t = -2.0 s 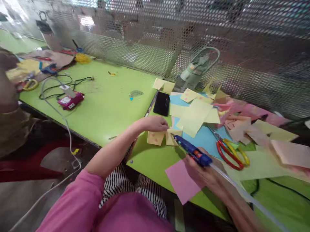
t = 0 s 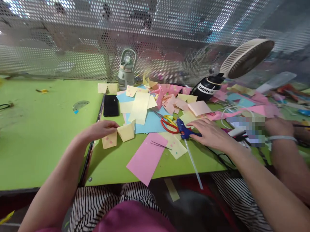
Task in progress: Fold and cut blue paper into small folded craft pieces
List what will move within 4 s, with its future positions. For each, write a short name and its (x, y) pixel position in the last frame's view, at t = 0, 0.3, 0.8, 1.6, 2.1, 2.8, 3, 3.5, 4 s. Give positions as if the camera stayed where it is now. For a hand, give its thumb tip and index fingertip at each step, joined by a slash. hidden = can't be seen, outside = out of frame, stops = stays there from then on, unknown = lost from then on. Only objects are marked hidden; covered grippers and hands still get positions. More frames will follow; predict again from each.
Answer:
left hand: (117, 131)/(118, 132) (118, 131)/(118, 132) (117, 130)/(119, 132) (117, 126)/(121, 128) (119, 126)/(121, 129) (121, 127)/(122, 129) (124, 127)/(122, 131) stops
right hand: (187, 135)/(184, 131) (176, 140)/(175, 143) (176, 141)/(178, 144) (121, 125)/(126, 128) (121, 126)/(126, 128) (135, 126)/(140, 123) (132, 128)/(136, 126) stops

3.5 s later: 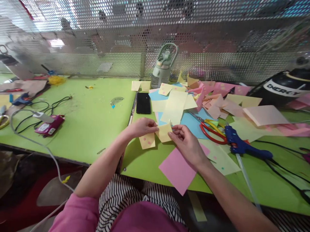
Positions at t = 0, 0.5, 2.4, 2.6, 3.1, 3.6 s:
folded yellow paper piece with pink flowers: (156, 136) (157, 135) (175, 141) stops
left hand: (158, 129)/(155, 132) (160, 129)/(156, 132) (190, 153)/(186, 153) (194, 158)/(190, 156) (198, 178)/(196, 174) (193, 196)/(198, 188)

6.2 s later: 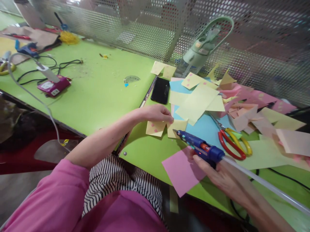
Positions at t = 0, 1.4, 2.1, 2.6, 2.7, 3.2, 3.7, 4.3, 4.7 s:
blue hot glue gun: (202, 147) (200, 146) (200, 146) (200, 147) (199, 146) (208, 148) (247, 163) (307, 186) (307, 186)
right hand: (193, 153)/(187, 146) (192, 153)/(189, 155) (194, 153)/(188, 154) (192, 152)/(187, 152) (192, 152)/(188, 152) (197, 156)/(192, 153) unknown

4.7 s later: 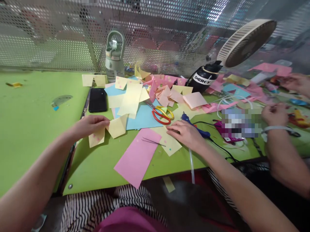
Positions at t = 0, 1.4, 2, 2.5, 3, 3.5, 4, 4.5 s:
left hand: (111, 124)/(108, 128) (142, 144)/(140, 148) (140, 147)/(142, 152) (143, 152)/(146, 152) (143, 164)/(144, 165) (114, 166)/(118, 163) stops
right hand: (168, 130)/(165, 130) (139, 137)/(140, 144) (138, 149)/(138, 146) (143, 150)/(139, 148) (151, 145)/(153, 146) (174, 130)/(177, 133) (165, 141)/(165, 141) (165, 140)/(168, 142)

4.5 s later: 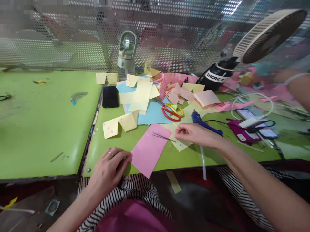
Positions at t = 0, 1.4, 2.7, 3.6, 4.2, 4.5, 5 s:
folded yellow paper piece with pink flowers: (120, 124) (119, 125) (125, 124) (139, 118) (123, 114) (120, 115) (120, 115)
tiny pink flower decoration: (176, 133) (124, 123) hidden (128, 136) (128, 136) (128, 136) (123, 134)
left hand: (127, 157)/(131, 155) (120, 123)/(123, 120) (131, 125)/(132, 119) (125, 117)/(125, 111) (115, 122)/(115, 109) (106, 124)/(105, 114) (122, 135)/(123, 134)
right hand: (176, 136)/(179, 138) (127, 123)/(129, 124) (139, 121)/(144, 121) (151, 121)/(157, 122) (165, 128)/(164, 126) (196, 127)/(195, 126) (185, 132)/(187, 134)

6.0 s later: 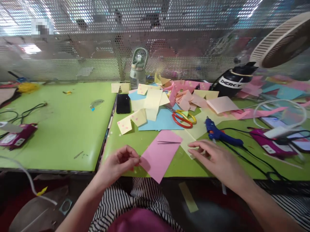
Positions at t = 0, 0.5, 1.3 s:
left hand: (141, 158)/(137, 160) (140, 161)/(139, 158) (138, 148)/(140, 151)
right hand: (194, 147)/(192, 147) (219, 139)/(219, 135) (207, 137)/(207, 131)

